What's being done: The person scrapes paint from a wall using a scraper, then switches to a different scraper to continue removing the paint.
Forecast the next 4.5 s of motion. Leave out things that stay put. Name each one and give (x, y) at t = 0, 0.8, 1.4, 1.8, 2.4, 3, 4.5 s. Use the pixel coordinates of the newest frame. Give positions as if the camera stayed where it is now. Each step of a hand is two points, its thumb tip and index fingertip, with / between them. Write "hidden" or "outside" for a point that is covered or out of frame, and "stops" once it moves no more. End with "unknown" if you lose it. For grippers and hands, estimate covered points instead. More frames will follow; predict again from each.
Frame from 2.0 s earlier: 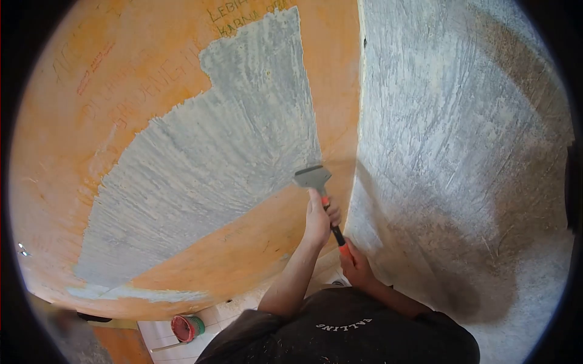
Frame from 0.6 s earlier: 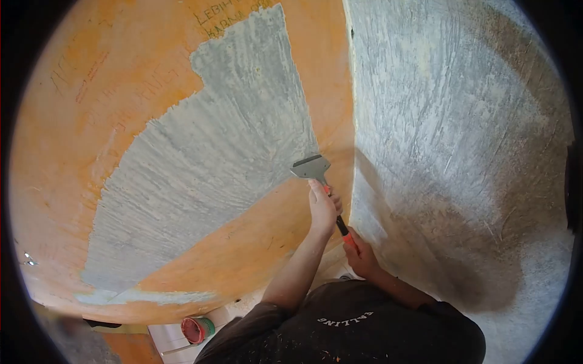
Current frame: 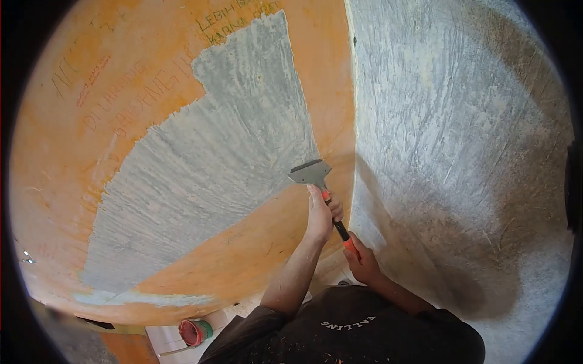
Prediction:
paint scraper with orange and black handle: (332, 213) (333, 213) (338, 205) (335, 211) (334, 210) (334, 209) (340, 201)
right hand: (345, 252)/(349, 231) (346, 252)/(348, 234) (348, 249)/(350, 232) (348, 252)/(351, 234) (347, 252)/(347, 235) (348, 251)/(349, 234) (357, 244)/(360, 224)

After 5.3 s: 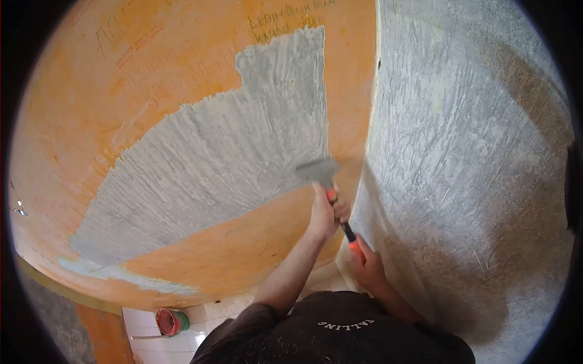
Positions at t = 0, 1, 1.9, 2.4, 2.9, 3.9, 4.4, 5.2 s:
left hand: (314, 178)/(338, 187) (315, 184)/(339, 195) (317, 188)/(340, 196) (322, 179)/(346, 191) (321, 193)/(344, 200) (323, 186)/(346, 193) (324, 187)/(346, 193) (320, 180)/(345, 192)
right hand: (352, 250)/(357, 232) (351, 254)/(356, 236) (356, 258)/(359, 240) (359, 253)/(360, 236) (358, 260)/(361, 244) (358, 254)/(360, 238) (359, 253)/(362, 237) (358, 250)/(360, 233)

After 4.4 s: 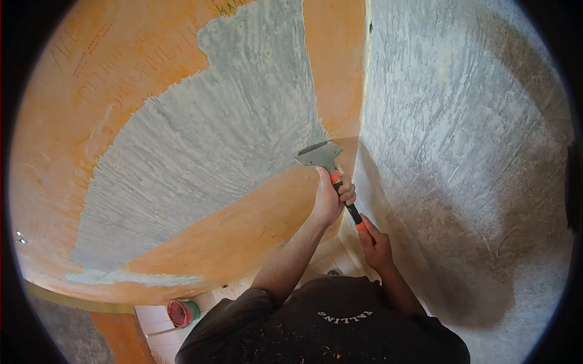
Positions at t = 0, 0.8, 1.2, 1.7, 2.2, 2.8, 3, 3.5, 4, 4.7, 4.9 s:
paint scraper with orange and black handle: (343, 192) (342, 188) (343, 179) (341, 181) (341, 177) (348, 151) (346, 180) (330, 190) (332, 182) (334, 174) (335, 180)
left hand: (317, 165)/(343, 171) (313, 158)/(341, 170) (311, 147)/(342, 165) (308, 147)/(335, 173) (304, 141)/(336, 160) (307, 115)/(341, 133) (310, 138)/(340, 153) (322, 149)/(328, 155) (317, 127)/(325, 138) (318, 117)/(324, 135) (318, 116)/(323, 139)
right hand: (360, 233)/(363, 216) (359, 230)/(360, 212) (362, 226)/(362, 206) (362, 228)/(364, 208) (365, 226)/(366, 206) (371, 215)/(372, 192) (366, 232)/(366, 208) (351, 228)/(334, 228) (357, 222)/(337, 223) (363, 220)/(339, 221) (363, 220)/(339, 223)

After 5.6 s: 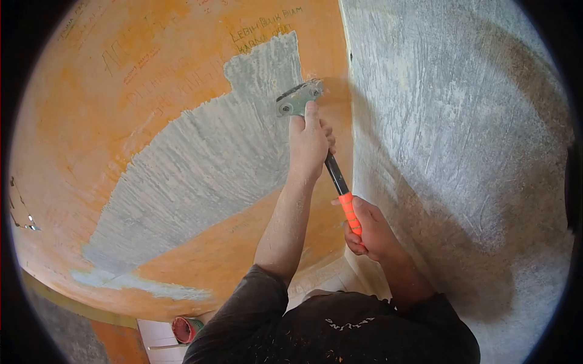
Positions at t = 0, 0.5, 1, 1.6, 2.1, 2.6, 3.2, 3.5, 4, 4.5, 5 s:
paint scraper with orange and black handle: (331, 164) (326, 165) (331, 142) (327, 153) (339, 156) (340, 148) (341, 146) (341, 141) (337, 110) (337, 116) (316, 195)
left hand: (312, 103)/(317, 116) (311, 102)/(313, 118) (309, 81)/(313, 100) (308, 96)/(311, 113) (304, 106)/(329, 112) (296, 102)/(324, 108) (298, 102)/(326, 112) (297, 94)/(323, 104) (283, 67)/(313, 71) (282, 71)/(312, 79) (282, 168)/(306, 174)
right hand: (357, 199)/(335, 205) (356, 198)/(334, 204) (360, 180)/(337, 186) (358, 197)/(334, 200) (361, 212)/(370, 191) (367, 203)/(371, 179) (367, 195)/(370, 175) (368, 191)/(372, 170) (373, 174)/(375, 148) (373, 178)/(374, 150) (345, 239)/(349, 220)

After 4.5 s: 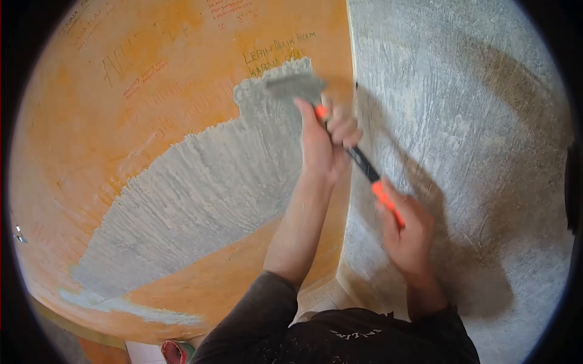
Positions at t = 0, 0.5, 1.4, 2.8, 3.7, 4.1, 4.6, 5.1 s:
paint scraper with orange and black handle: (350, 147) (321, 224) (225, 299) (287, 188) (290, 190) (288, 177) (290, 198) (287, 183)
left hand: (295, 99)/(326, 109) (287, 198)/(311, 203) (199, 283)/(211, 282) (259, 139)/(283, 151) (261, 134)/(284, 146) (256, 119)/(280, 128) (253, 134)/(277, 141) (247, 115)/(273, 123)
right hand: (382, 207)/(385, 181) (349, 265)/(352, 247) (256, 325)/(254, 316) (325, 248)/(299, 230) (326, 245)/(299, 228) (325, 233)/(297, 214) (329, 243)/(302, 228) (323, 233)/(298, 215)

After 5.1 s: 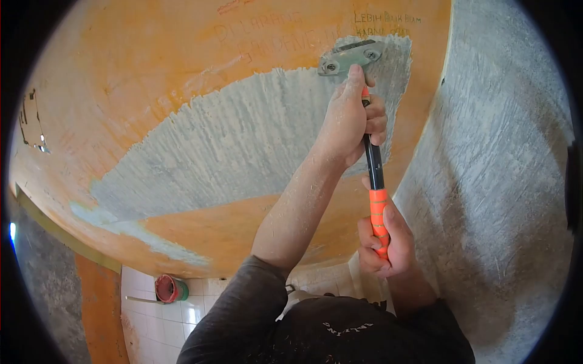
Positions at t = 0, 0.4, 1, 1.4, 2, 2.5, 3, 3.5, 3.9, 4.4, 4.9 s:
paint scraper with orange and black handle: (371, 146) (371, 146) (367, 161) (357, 163) (358, 168) (363, 128) (344, 177) (348, 147) (354, 139) (353, 200) (304, 257)
left hand: (351, 68)/(372, 84) (353, 66)/(372, 86) (350, 77)/(368, 97) (342, 86)/(362, 102) (345, 93)/(360, 114) (344, 41)/(361, 65) (333, 99)/(347, 118) (336, 60)/(349, 87) (339, 47)/(355, 69) (334, 129)/(348, 144) (285, 223)/(300, 233)
right hand: (391, 206)/(367, 182) (392, 211)/(365, 187) (389, 217)/(358, 199) (378, 219)/(352, 197) (377, 227)/(351, 208) (384, 192)/(353, 172) (363, 229)/(338, 209) (365, 210)/(339, 190) (380, 204)/(350, 181) (377, 245)/(352, 228) (322, 288)/(316, 288)

